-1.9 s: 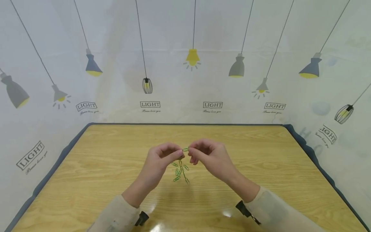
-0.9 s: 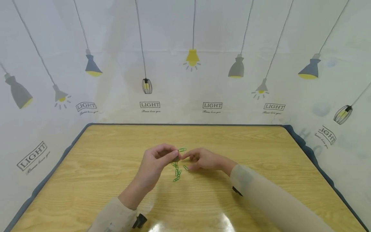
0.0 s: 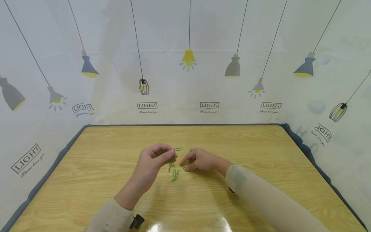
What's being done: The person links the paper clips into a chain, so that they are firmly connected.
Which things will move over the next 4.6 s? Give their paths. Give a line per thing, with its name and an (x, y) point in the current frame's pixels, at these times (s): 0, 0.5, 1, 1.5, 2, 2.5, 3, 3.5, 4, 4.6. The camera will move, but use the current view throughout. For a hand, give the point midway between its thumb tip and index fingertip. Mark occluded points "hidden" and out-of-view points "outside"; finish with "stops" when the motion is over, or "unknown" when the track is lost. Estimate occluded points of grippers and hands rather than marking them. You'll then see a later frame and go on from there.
green paper clip: (183, 168) (185, 166) (186, 165) (185, 163) (184, 161) (185, 147) (183, 147) (178, 151) (179, 150) (180, 146)
right hand: (183, 165) (185, 164) (185, 163) (186, 164) (184, 157) (186, 145) (187, 145) (181, 150) (183, 148) (184, 146)

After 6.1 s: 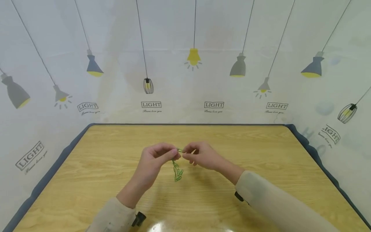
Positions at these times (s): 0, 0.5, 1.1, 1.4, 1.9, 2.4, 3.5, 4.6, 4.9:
green paper clip chain: (174, 166) (173, 166) (171, 164) (169, 164) (170, 164) (174, 164) (179, 151) (187, 137) (187, 137)
green paper clip: (180, 151) (180, 151) (178, 150) (177, 148) (176, 148) (181, 148) (185, 135) hidden hidden
green paper clip: (181, 173) (181, 173) (182, 174) (183, 174) (190, 162) (202, 146) (207, 135) (194, 136) (193, 139)
left hand: (179, 149) (178, 150) (176, 148) (175, 147) (175, 147) (180, 147) (184, 134) (189, 136) (189, 136)
right hand: (184, 153) (183, 167) (184, 170) (186, 169) (191, 159) (198, 144) (203, 133) (195, 136) (195, 138)

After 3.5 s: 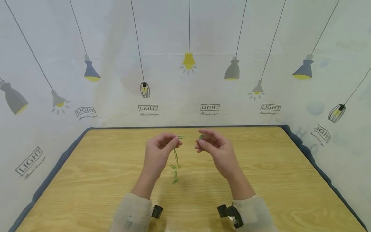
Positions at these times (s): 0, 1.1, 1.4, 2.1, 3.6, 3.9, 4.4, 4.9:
green paper clip chain: (176, 153) (184, 139) (183, 140) (183, 141) (162, 155) (165, 154) (157, 155) (157, 155)
green paper clip: (201, 137) (189, 139) (188, 141) (191, 142) (175, 135) (169, 133) (162, 135) (164, 137)
left hand: (180, 137) (185, 138) (185, 139) (182, 138) (173, 136) (168, 134) (160, 135) (162, 137)
right hand: (199, 135) (191, 138) (191, 141) (194, 142) (175, 162) (178, 170) (179, 174) (178, 176)

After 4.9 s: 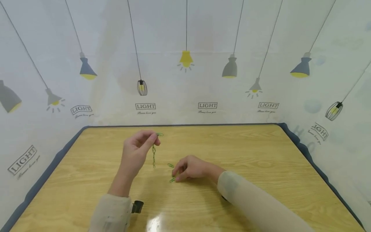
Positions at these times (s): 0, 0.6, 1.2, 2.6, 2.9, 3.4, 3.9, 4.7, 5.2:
green paper clip chain: (154, 153) (155, 154) (158, 156) (166, 162) (168, 163) (168, 163) (168, 163) (167, 163) (172, 165)
green paper clip: (160, 135) (162, 135) (166, 139) (173, 147) (174, 147) hidden hidden hidden hidden
green paper clip: (173, 180) (176, 175) (185, 158) (189, 142) (184, 142) (177, 145) (176, 144) (178, 141) (175, 141)
left hand: (159, 135) (161, 135) (165, 140) (172, 146) (173, 147) stops
right hand: (175, 175) (178, 173) (184, 156) (191, 141) (187, 142) (181, 141) (179, 141) (181, 139) (178, 140)

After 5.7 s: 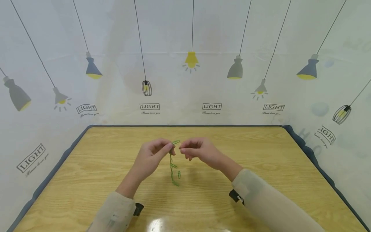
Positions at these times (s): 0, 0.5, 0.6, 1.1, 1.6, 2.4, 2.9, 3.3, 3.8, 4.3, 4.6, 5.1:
green paper clip: (179, 175) (179, 175) (179, 175) (179, 175) (179, 175) (180, 173) (182, 156) (184, 149) (187, 142) (185, 139) (182, 140) (175, 147)
right hand: (181, 148) (180, 163) (180, 165) (181, 170) (180, 171) (182, 171) (180, 154) (185, 146) (185, 141) (185, 139) (183, 139) (178, 145)

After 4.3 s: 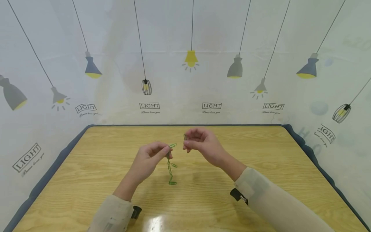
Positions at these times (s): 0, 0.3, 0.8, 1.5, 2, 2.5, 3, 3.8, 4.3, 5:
green paper clip: (185, 137) (183, 139) (175, 145) (176, 147) (176, 146) (178, 143) (173, 146) stops
right hand: (185, 138) (183, 138) (178, 144) (180, 145) (179, 144) (181, 142) (177, 145) (179, 150) (177, 161) (176, 163)

